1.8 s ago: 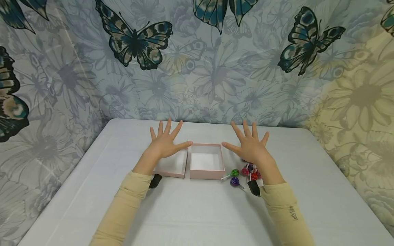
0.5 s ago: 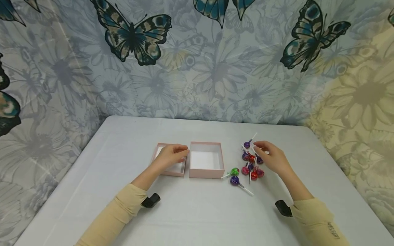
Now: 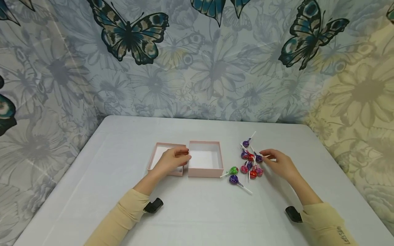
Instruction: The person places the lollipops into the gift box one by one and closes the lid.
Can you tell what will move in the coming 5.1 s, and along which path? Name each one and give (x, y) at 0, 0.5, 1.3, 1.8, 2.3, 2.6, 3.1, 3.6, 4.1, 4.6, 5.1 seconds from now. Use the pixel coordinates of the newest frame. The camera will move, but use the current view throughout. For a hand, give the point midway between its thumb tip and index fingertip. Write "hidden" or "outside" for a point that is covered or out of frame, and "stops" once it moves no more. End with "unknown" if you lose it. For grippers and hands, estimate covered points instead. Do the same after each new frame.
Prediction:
purple lollipop: (259, 159) (259, 159) (259, 159) (258, 159) (258, 155) (255, 150) (236, 140) (207, 140) (194, 150) stops
right hand: (267, 156) (266, 159) (267, 160) (264, 160) (266, 156) (263, 151) (243, 141) (213, 142) (199, 150) (197, 153) (198, 154)

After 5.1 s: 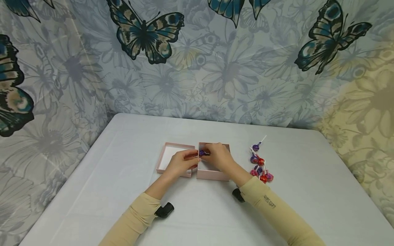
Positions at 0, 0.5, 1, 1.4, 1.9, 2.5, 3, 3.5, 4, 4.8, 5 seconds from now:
right hand: (207, 156) (209, 153) (221, 148) (240, 144) (270, 154) (276, 168) (274, 170) (284, 171) (290, 174) (281, 178) (281, 177)

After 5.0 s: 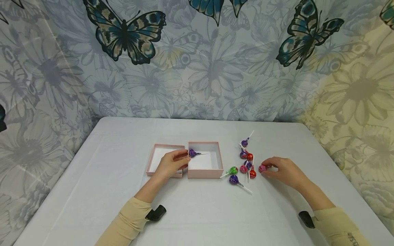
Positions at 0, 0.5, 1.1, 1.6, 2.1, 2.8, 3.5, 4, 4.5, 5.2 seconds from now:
pink lollipop: (262, 168) (249, 151) (223, 144) (200, 152) (192, 159) stops
right hand: (268, 170) (255, 153) (228, 145) (205, 153) (197, 162) (196, 159) (198, 157) (210, 148) (235, 146) (258, 161)

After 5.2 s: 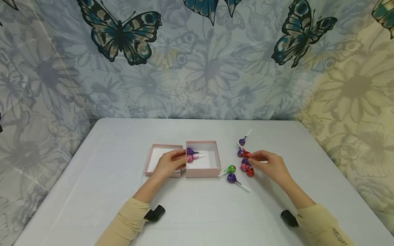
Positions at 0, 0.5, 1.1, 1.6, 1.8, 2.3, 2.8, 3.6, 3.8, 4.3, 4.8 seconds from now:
pink lollipop: (244, 167) (244, 168) (245, 168) (243, 161) (239, 157) (220, 152) (200, 150) (189, 164) stops
right hand: (255, 159) (257, 166) (257, 169) (255, 163) (251, 159) (232, 154) (212, 150) (199, 163) stops

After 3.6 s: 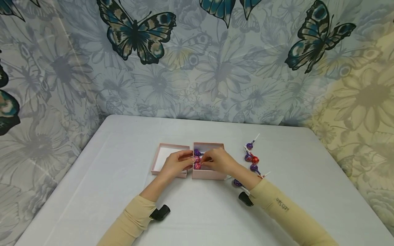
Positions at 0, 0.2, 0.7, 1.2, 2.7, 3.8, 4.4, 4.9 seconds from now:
purple lollipop: (254, 167) (254, 167) (254, 167) (254, 167) (254, 167) (255, 167) (249, 158) (235, 148)
right hand: (207, 165) (206, 165) (207, 166) (207, 165) (262, 162) (262, 168) (256, 159) (242, 149)

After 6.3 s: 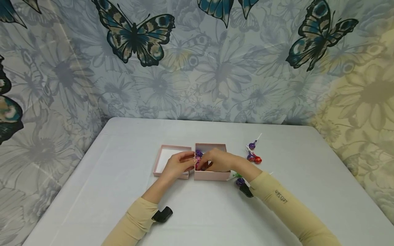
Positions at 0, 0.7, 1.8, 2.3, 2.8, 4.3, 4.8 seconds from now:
red lollipop: (262, 180) (262, 180) (262, 180) (262, 180) (262, 180) (254, 170) (245, 161)
right hand: (205, 172) (205, 172) (238, 151) (257, 153) (267, 162) (260, 172) (252, 162)

